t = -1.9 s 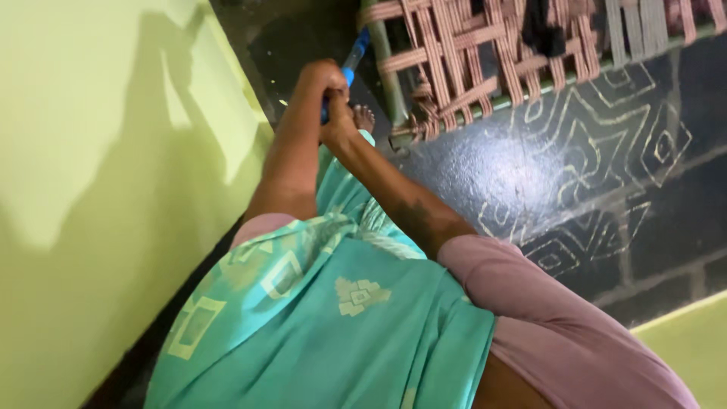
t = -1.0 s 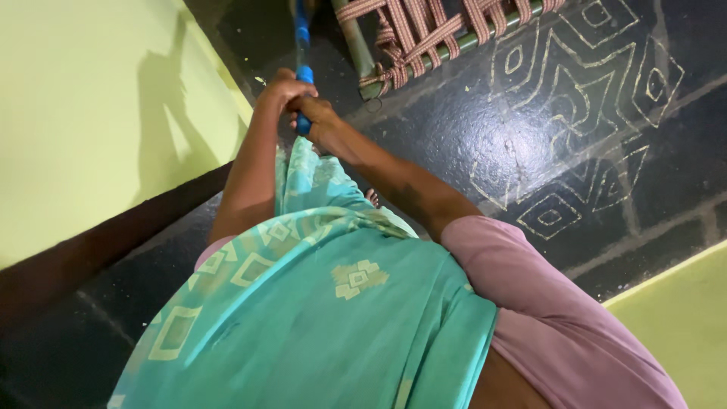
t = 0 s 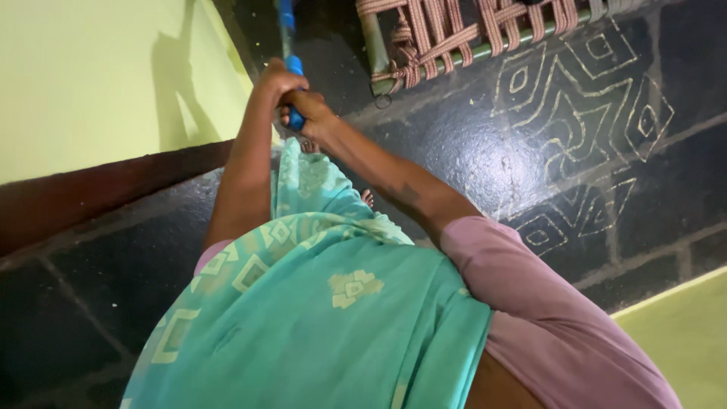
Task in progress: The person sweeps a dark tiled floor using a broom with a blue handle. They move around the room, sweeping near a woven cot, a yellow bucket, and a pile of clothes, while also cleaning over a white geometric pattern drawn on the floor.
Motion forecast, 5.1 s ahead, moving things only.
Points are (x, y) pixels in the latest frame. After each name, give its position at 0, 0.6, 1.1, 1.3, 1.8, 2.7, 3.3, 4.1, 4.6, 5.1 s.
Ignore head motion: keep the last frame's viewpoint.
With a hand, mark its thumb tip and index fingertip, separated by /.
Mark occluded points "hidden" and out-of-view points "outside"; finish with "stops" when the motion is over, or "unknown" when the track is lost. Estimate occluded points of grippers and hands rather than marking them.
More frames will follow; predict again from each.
straw broom with blue handle: (287, 20) outside outside (313, 1) (334, 104) (306, 139) (314, 170) (411, 258) (395, 260) (463, 286)
left hand: (306, 83)/(293, 77) (314, 54)/(305, 50) (303, 35)/(295, 29) (322, 62)/(314, 55) (327, 146)/(322, 138) (309, 171)/(305, 164) (330, 208)/(326, 203) (438, 278)/(437, 277) (440, 297)/(436, 291) (472, 292)/(471, 288)
right hand: (283, 98)/(284, 95) (288, 54)/(292, 54) (286, 27)/(286, 29) (302, 58)/(304, 59) (309, 141)/(307, 144) (290, 174)/(293, 175) (308, 226)/(310, 226) (419, 310)/(419, 295) (429, 335)/(426, 322) (457, 320)/(457, 312)

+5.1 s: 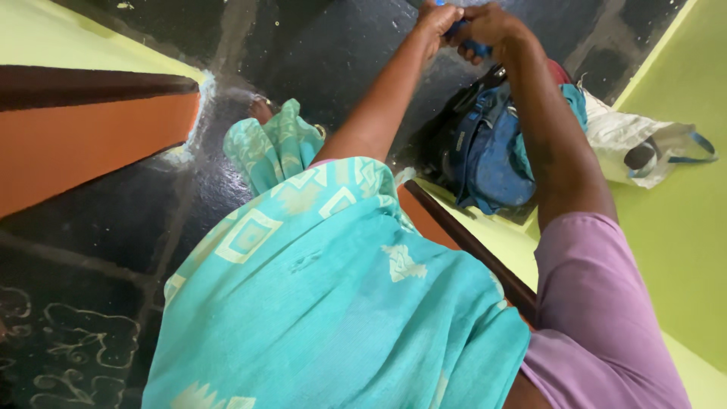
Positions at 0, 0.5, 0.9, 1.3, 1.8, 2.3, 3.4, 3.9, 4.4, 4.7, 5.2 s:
straw broom with blue handle: (437, 3) outside outside outside outside outside outside outside outside outside outside
left hand: (461, 9)/(459, 9) (471, 13)/(470, 18) outside outside outside outside outside outside outside outside outside
right hand: (453, 41)/(448, 34) (470, 34)/(459, 18) outside outside outside outside outside outside outside outside outside

